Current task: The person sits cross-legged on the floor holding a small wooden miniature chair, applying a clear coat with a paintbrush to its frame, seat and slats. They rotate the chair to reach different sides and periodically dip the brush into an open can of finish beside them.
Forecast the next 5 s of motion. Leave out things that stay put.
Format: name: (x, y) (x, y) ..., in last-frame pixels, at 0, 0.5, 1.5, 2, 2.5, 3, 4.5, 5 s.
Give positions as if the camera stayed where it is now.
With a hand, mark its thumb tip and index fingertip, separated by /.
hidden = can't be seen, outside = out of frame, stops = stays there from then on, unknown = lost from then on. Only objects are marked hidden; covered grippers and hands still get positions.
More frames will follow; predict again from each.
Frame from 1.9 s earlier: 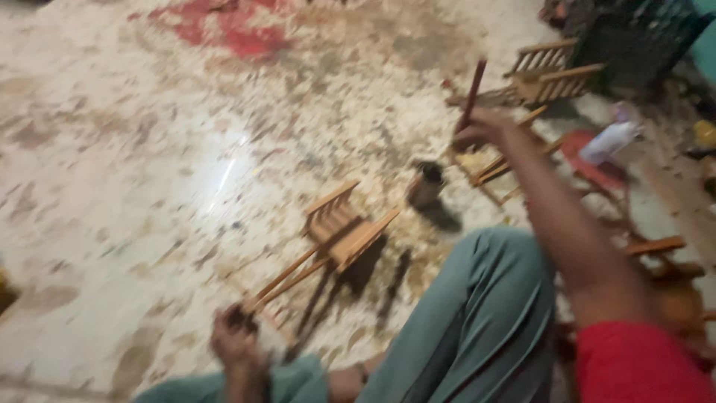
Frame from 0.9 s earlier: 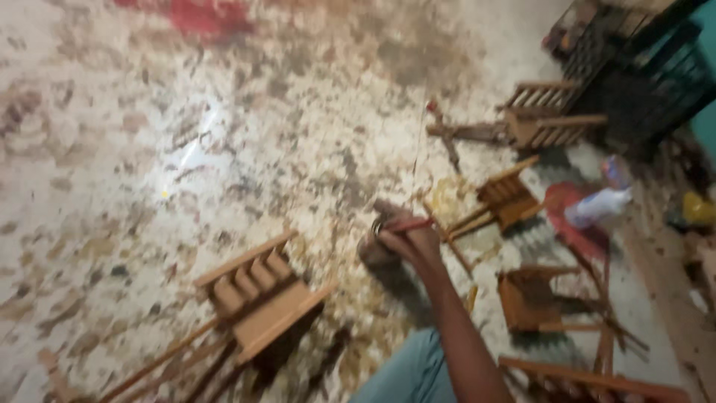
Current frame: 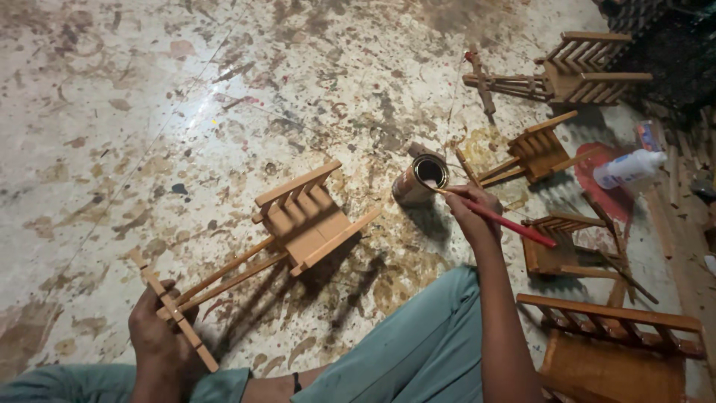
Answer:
red-handled paintbrush: (492, 216) (504, 238) (382, 174) (406, 169) (427, 165) (374, 186) (365, 220) (420, 177)
left hand: (153, 282)/(169, 283) (160, 282)/(177, 280) (173, 288)/(188, 285) (167, 294)/(186, 290) (168, 294)/(185, 290) (163, 298)/(177, 294) (158, 300)/(174, 295) (157, 300)/(173, 295)
right hand: (449, 195)/(449, 189) (451, 206)/(449, 202) (340, 172)/(343, 180) (369, 164)/(369, 172) (375, 153)/(374, 158) (325, 186)/(322, 194) (292, 211)/(292, 219) (369, 164)/(367, 170)

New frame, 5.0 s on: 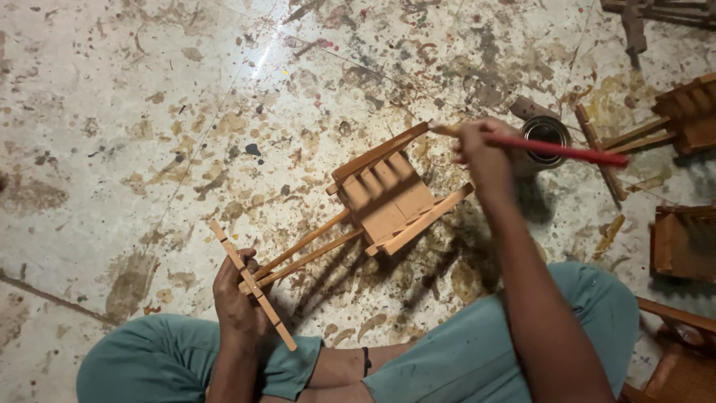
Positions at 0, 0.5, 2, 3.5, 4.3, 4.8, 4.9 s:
miniature wooden cart with slatted sides: (380, 201) (379, 202) (378, 200) (369, 206) (376, 201) (371, 184) (371, 199)
red-handled paintbrush: (526, 144) (498, 163) (511, 164) (445, 205) (482, 176) (429, 250) (469, 191)
right hand: (460, 125)/(456, 132) (425, 149)/(420, 156) (447, 136)/(444, 143) (389, 179)/(384, 185) (418, 153)/(413, 155) (356, 200)/(355, 201) (400, 165)/(399, 171)

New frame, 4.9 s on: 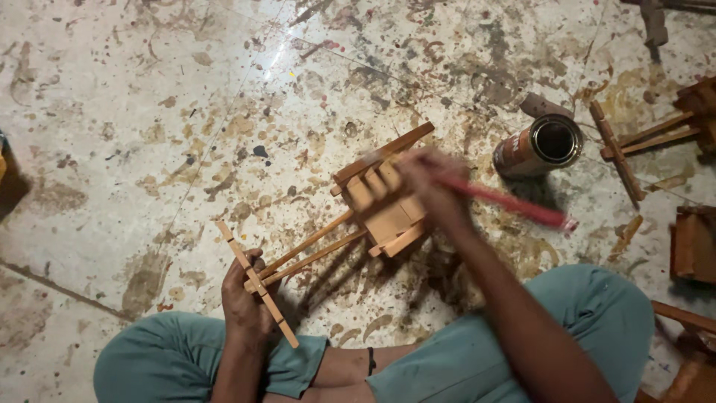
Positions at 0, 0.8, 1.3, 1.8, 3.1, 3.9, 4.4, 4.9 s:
miniature wooden cart with slatted sides: (378, 199) (385, 198) (385, 196) (382, 197) (381, 196) (365, 192) (363, 185) (374, 191)
red-handled paintbrush: (475, 191) (545, 151) (536, 153) (486, 171) (491, 157) (565, 180) (674, 170) (628, 135)
left hand: (243, 256)/(257, 254) (245, 255)/(259, 250) (245, 254)/(258, 251) (245, 255)/(258, 252) (243, 254)/(255, 252) (201, 244)/(233, 241) (201, 243)/(213, 237) (220, 246)/(233, 243)
right hand: (405, 165)/(404, 171) (476, 121)/(471, 123) (468, 124)/(464, 129) (415, 153)/(413, 160) (410, 140)/(409, 146) (459, 136)/(452, 140) (596, 138)/(593, 142) (561, 133)/(563, 139)

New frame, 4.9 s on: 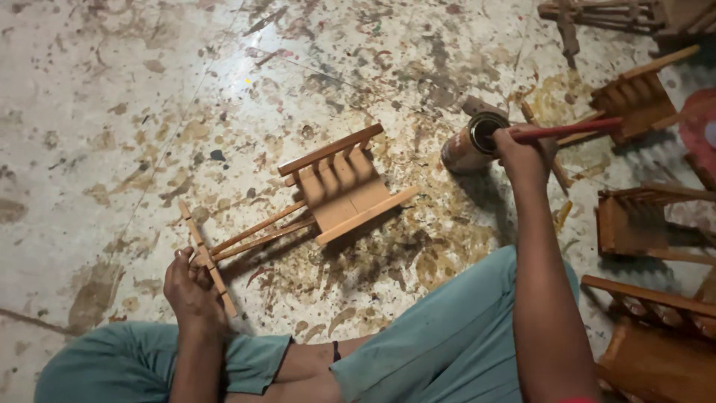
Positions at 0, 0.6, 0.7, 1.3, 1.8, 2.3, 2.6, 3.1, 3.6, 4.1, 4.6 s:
miniature wooden cart with slatted sides: (336, 193) (338, 188) (338, 187) (337, 186) (334, 187) (334, 187) (333, 187) (337, 186) (340, 189) (343, 200) (358, 205)
red-handled paintbrush: (554, 131) (548, 119) (549, 116) (572, 132) (603, 150) (599, 155) (607, 161) (541, 189) (479, 216) (434, 165) (513, 167)
left hand: (178, 255)/(192, 251) (184, 250)/(198, 248) (184, 248)/(197, 247) (177, 250)/(198, 243) (171, 253)/(195, 244) (174, 253)/(195, 245) (175, 251)/(196, 245) (179, 248)/(194, 243) (191, 245)/(203, 243) (219, 242)/(221, 227) (204, 247)/(204, 225)
right hand: (499, 131)/(501, 136) (499, 129)/(505, 133) (498, 129)/(505, 132) (509, 118)/(511, 124) (537, 125)/(536, 136) (540, 134)/(540, 141) (551, 134)/(552, 143) (506, 156)/(507, 153) (412, 199)/(409, 197) (373, 149)/(365, 154) (454, 145)/(447, 145)

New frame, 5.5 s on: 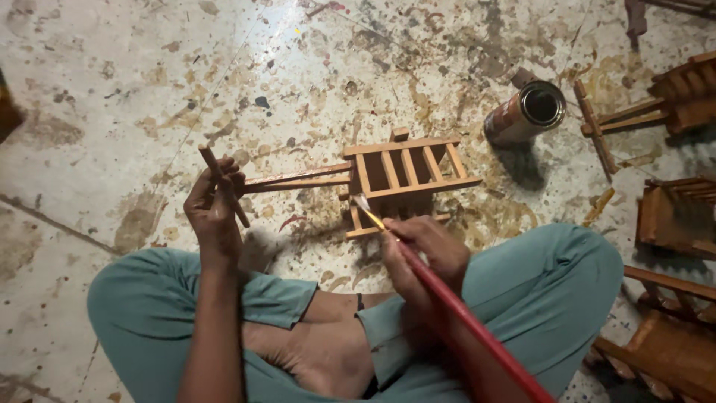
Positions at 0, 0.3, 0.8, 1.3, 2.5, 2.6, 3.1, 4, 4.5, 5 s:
red-handled paintbrush: (447, 297) (546, 256) (509, 244) (502, 247) (501, 231) (501, 230) (493, 222) (466, 220) (459, 222) (475, 222)
left hand: (224, 175)/(227, 160) (228, 174)/(231, 159) (237, 171)/(243, 157) (233, 172)/(237, 157) (229, 172)/(235, 159) stops
right hand: (401, 232)/(402, 220) (453, 218)/(449, 205) (426, 242)/(412, 227) (421, 244)/(409, 227) (432, 242)/(443, 221) (435, 244)/(445, 219) (461, 204)/(447, 187) (457, 200)/(429, 190) (460, 197)/(436, 193) (469, 197)/(448, 196)

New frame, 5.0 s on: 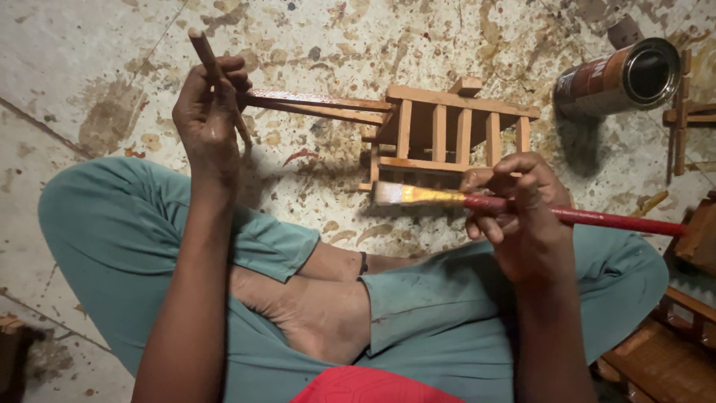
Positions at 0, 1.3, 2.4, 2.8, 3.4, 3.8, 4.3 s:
miniature wooden cart with slatted sides: (436, 132) (435, 142) (426, 144) (423, 147) (433, 103) (441, 104) (444, 119)
red-handled paintbrush: (528, 210) (573, 228) outside outside (684, 101) (662, 93) (638, 85)
left hand: (224, 77)/(235, 64) (222, 80)/(233, 67) (210, 81)/(217, 68) (223, 92)/(226, 77) (256, 63)/(261, 51) (263, 62)/(269, 50) (264, 61)/(272, 49)
right hand: (532, 180)/(501, 170) (552, 214)/(541, 207) (674, 72)/(697, 58) (704, 99)/(709, 106) (584, 30)/(584, 33) (587, 30)/(587, 31) (621, 56)/(620, 54)

